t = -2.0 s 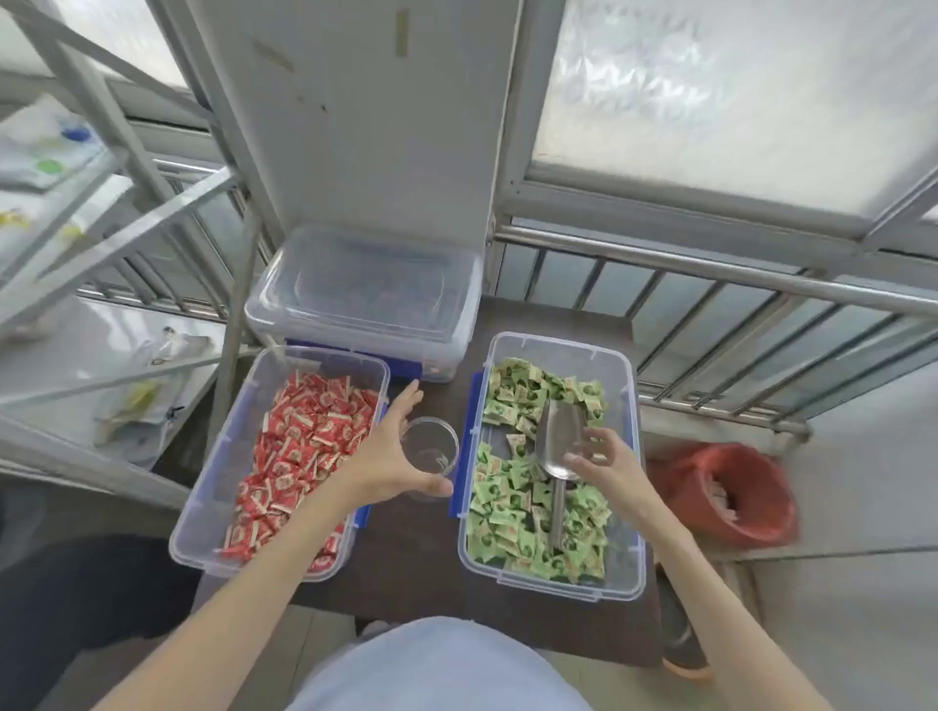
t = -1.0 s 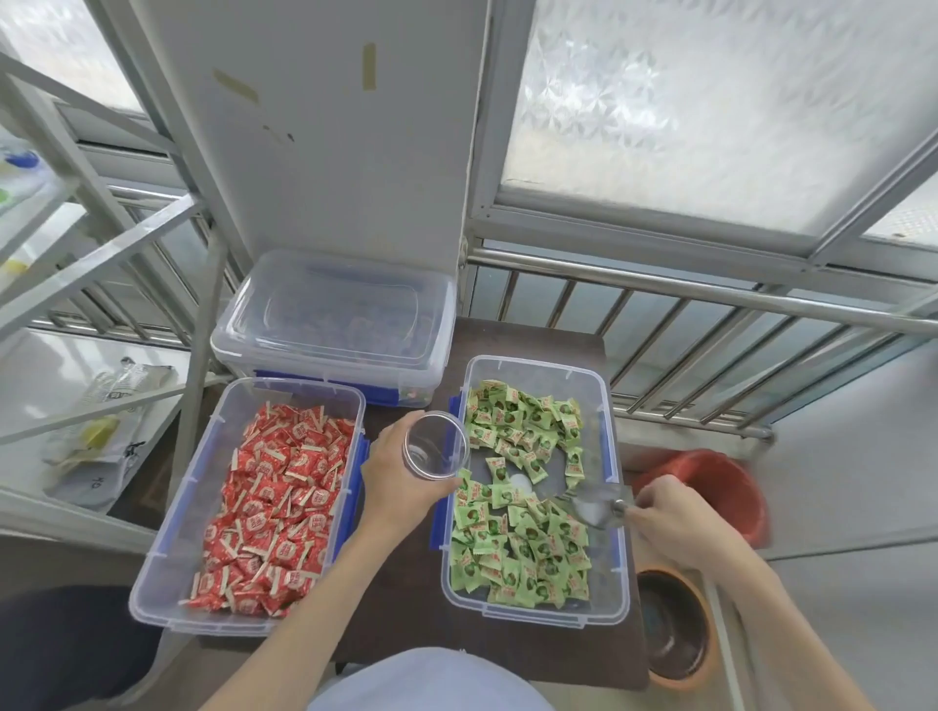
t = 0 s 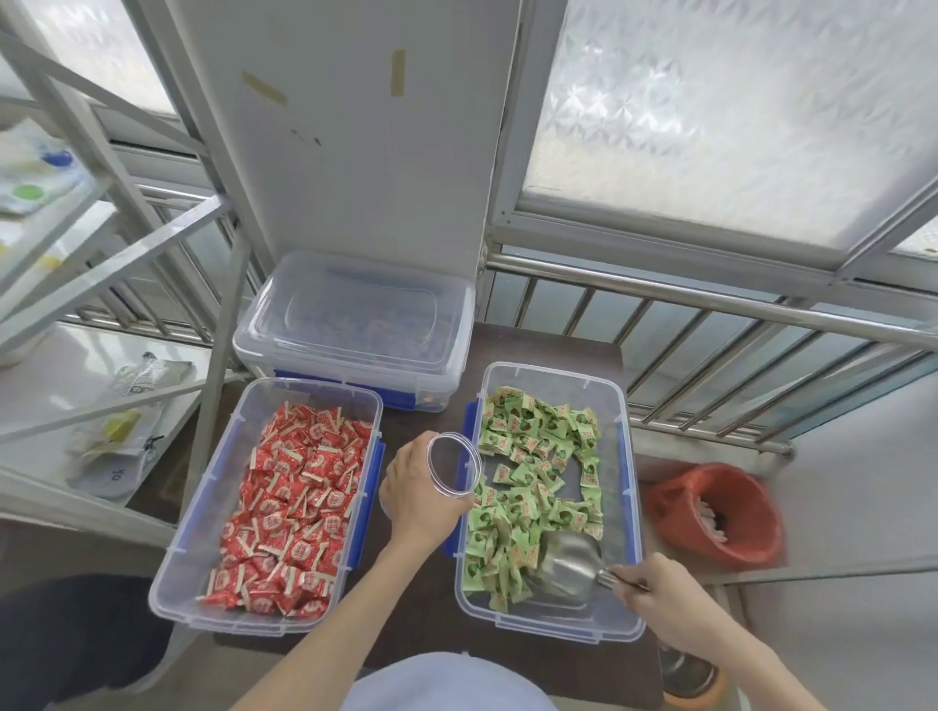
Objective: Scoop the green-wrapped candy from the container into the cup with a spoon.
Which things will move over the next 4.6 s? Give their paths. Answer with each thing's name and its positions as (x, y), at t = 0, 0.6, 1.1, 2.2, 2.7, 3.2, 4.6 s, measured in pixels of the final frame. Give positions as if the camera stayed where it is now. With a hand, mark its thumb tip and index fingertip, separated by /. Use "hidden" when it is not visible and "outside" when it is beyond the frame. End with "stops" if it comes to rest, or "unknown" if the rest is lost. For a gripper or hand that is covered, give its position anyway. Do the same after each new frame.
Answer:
metal scoop: (572, 566) (556, 541) (522, 466) (525, 451) (603, 525) (535, 582) (552, 483)
left hand: (478, 496)/(439, 436) (477, 497)/(436, 435) (478, 494)/(432, 433) (490, 485)/(465, 425) (478, 499)/(440, 436) (476, 507)/(433, 445) (480, 500)/(455, 430)
right hand: (611, 577)/(614, 600) (586, 555)/(592, 587) (530, 512)/(520, 509) (594, 434)/(610, 438) (641, 500)/(643, 501) (582, 596)/(588, 608) (602, 500)/(597, 522)

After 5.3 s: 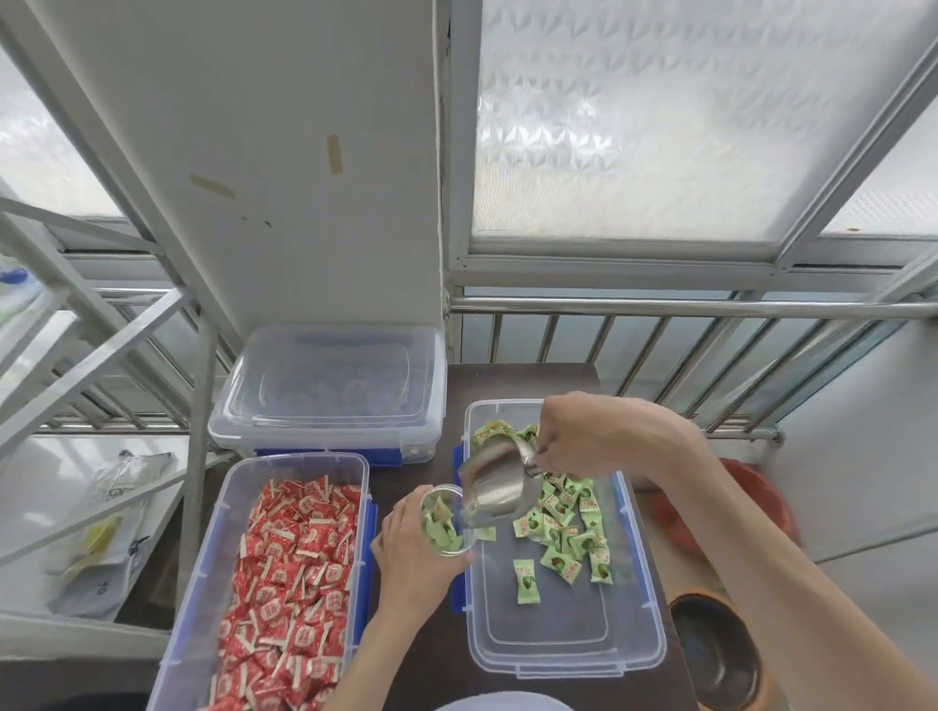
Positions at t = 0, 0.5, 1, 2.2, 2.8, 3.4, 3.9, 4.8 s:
metal scoop: (501, 478) (602, 621) (539, 507) (515, 498) (505, 470) (571, 546) (537, 612) (510, 479)
left hand: (474, 549)/(432, 486) (475, 548)/(423, 491) (474, 544)/(416, 489) (475, 532)/(447, 470) (473, 540)/(431, 484) (477, 537)/(431, 482) (473, 549)/(422, 494) (467, 535)/(404, 489)
right hand: (550, 448)/(574, 462) (637, 588)/(634, 591) (552, 532)/(560, 562) (570, 488)/(598, 500) (546, 449)/(590, 466) (608, 545)/(638, 571) (567, 615)/(582, 631) (537, 518)/(523, 519)

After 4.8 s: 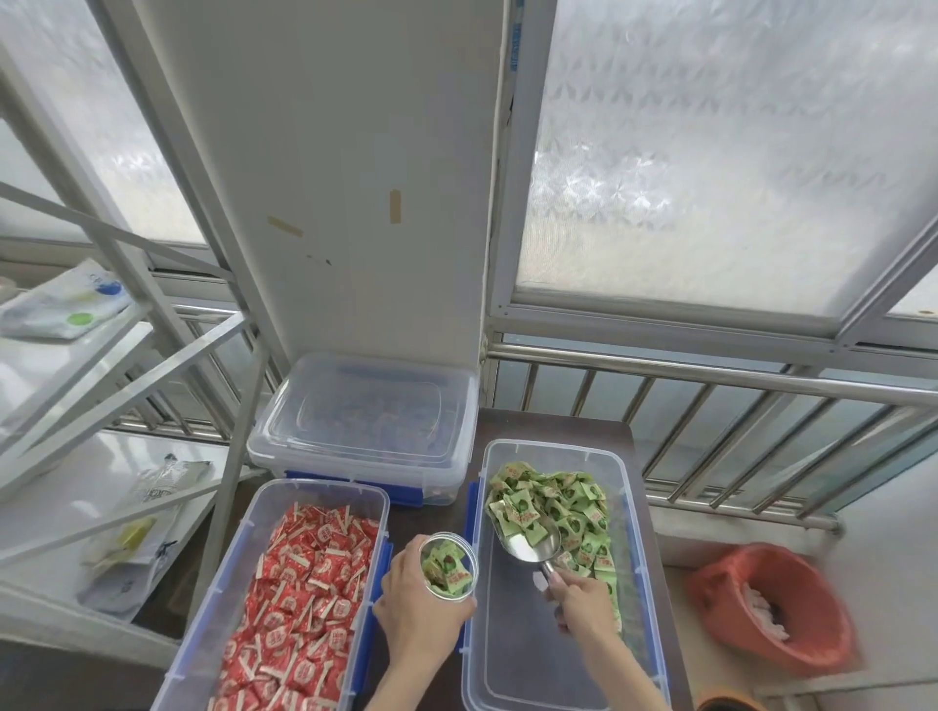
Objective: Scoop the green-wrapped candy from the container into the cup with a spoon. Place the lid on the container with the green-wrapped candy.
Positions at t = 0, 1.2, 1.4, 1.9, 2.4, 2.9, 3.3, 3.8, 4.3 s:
clear plastic cup: (447, 569) (450, 564) (443, 563) (429, 556) (419, 563) stops
metal scoop: (529, 538) (490, 532) (477, 539) (479, 529) (556, 559) (522, 569) stops
clear plastic container lid: (368, 413) (368, 413) (368, 413) (368, 413) (368, 413) (368, 413) (369, 410) (357, 403) (432, 461)
left hand: (478, 592)/(421, 533) (476, 599)/(439, 533) (477, 596)/(441, 533) (469, 586)/(432, 533) (465, 589)/(392, 540) (430, 589)/(367, 537) (384, 589)/(353, 555) (393, 547)/(381, 522) (428, 508)/(462, 481)
right hand: (553, 584)/(539, 583) (536, 501)/(555, 510) (540, 509)/(556, 523) (543, 521)/(557, 540) (576, 606)/(574, 625) (516, 515)/(521, 528) (445, 439)/(455, 443) (415, 420)/(430, 425) (460, 544)/(448, 521)

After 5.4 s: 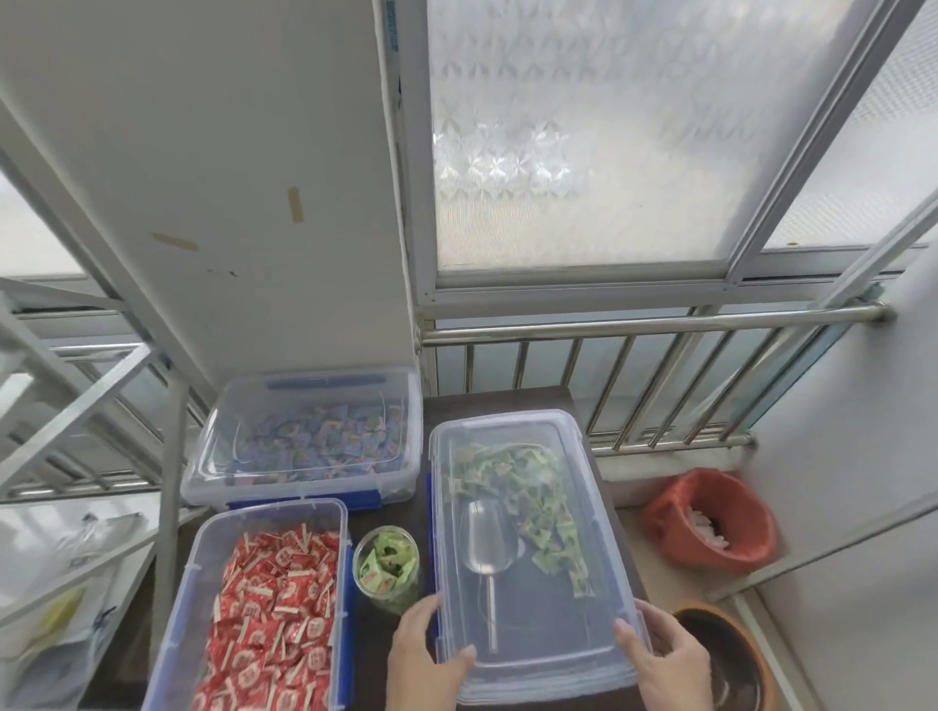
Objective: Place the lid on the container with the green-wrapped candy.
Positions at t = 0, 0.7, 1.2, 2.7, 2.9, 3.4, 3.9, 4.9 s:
clear plastic container lid: (528, 545) (529, 543) (524, 543) (526, 537) (525, 532) (529, 526) (528, 519) (531, 503)
left hand: (482, 661)/(448, 594) (485, 617)/(431, 593) (477, 607)/(436, 604) (453, 578)/(430, 577) (464, 551)/(424, 546) (458, 541)/(425, 531) (438, 510)/(423, 519) (446, 467)/(437, 466)
right hand: (614, 633)/(623, 612) (595, 561)/(629, 558) (589, 555)/(606, 558) (591, 565)/(595, 552) (592, 569)/(592, 551) (596, 568)/(591, 553) (585, 523)/(607, 513) (583, 516)/(611, 507)

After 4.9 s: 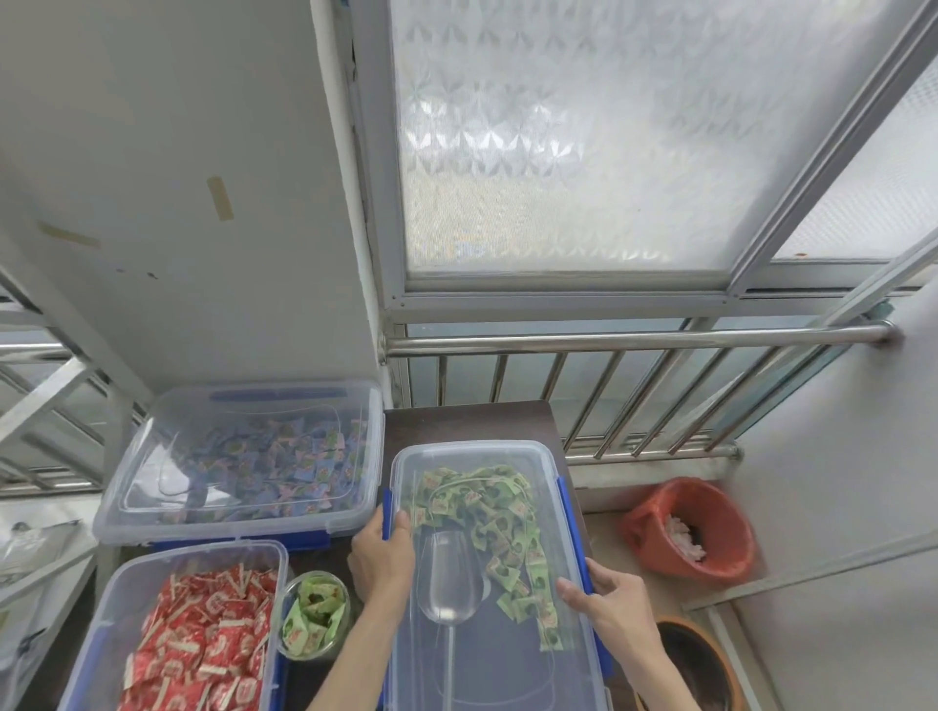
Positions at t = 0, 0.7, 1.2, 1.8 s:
left hand: (400, 513)/(393, 508) (418, 544)/(371, 539) (409, 599)/(370, 588) (424, 612)/(371, 588)
right hand: (554, 580)/(587, 560) (558, 576)/(565, 562) (562, 586)/(569, 612) (531, 551)/(552, 526)

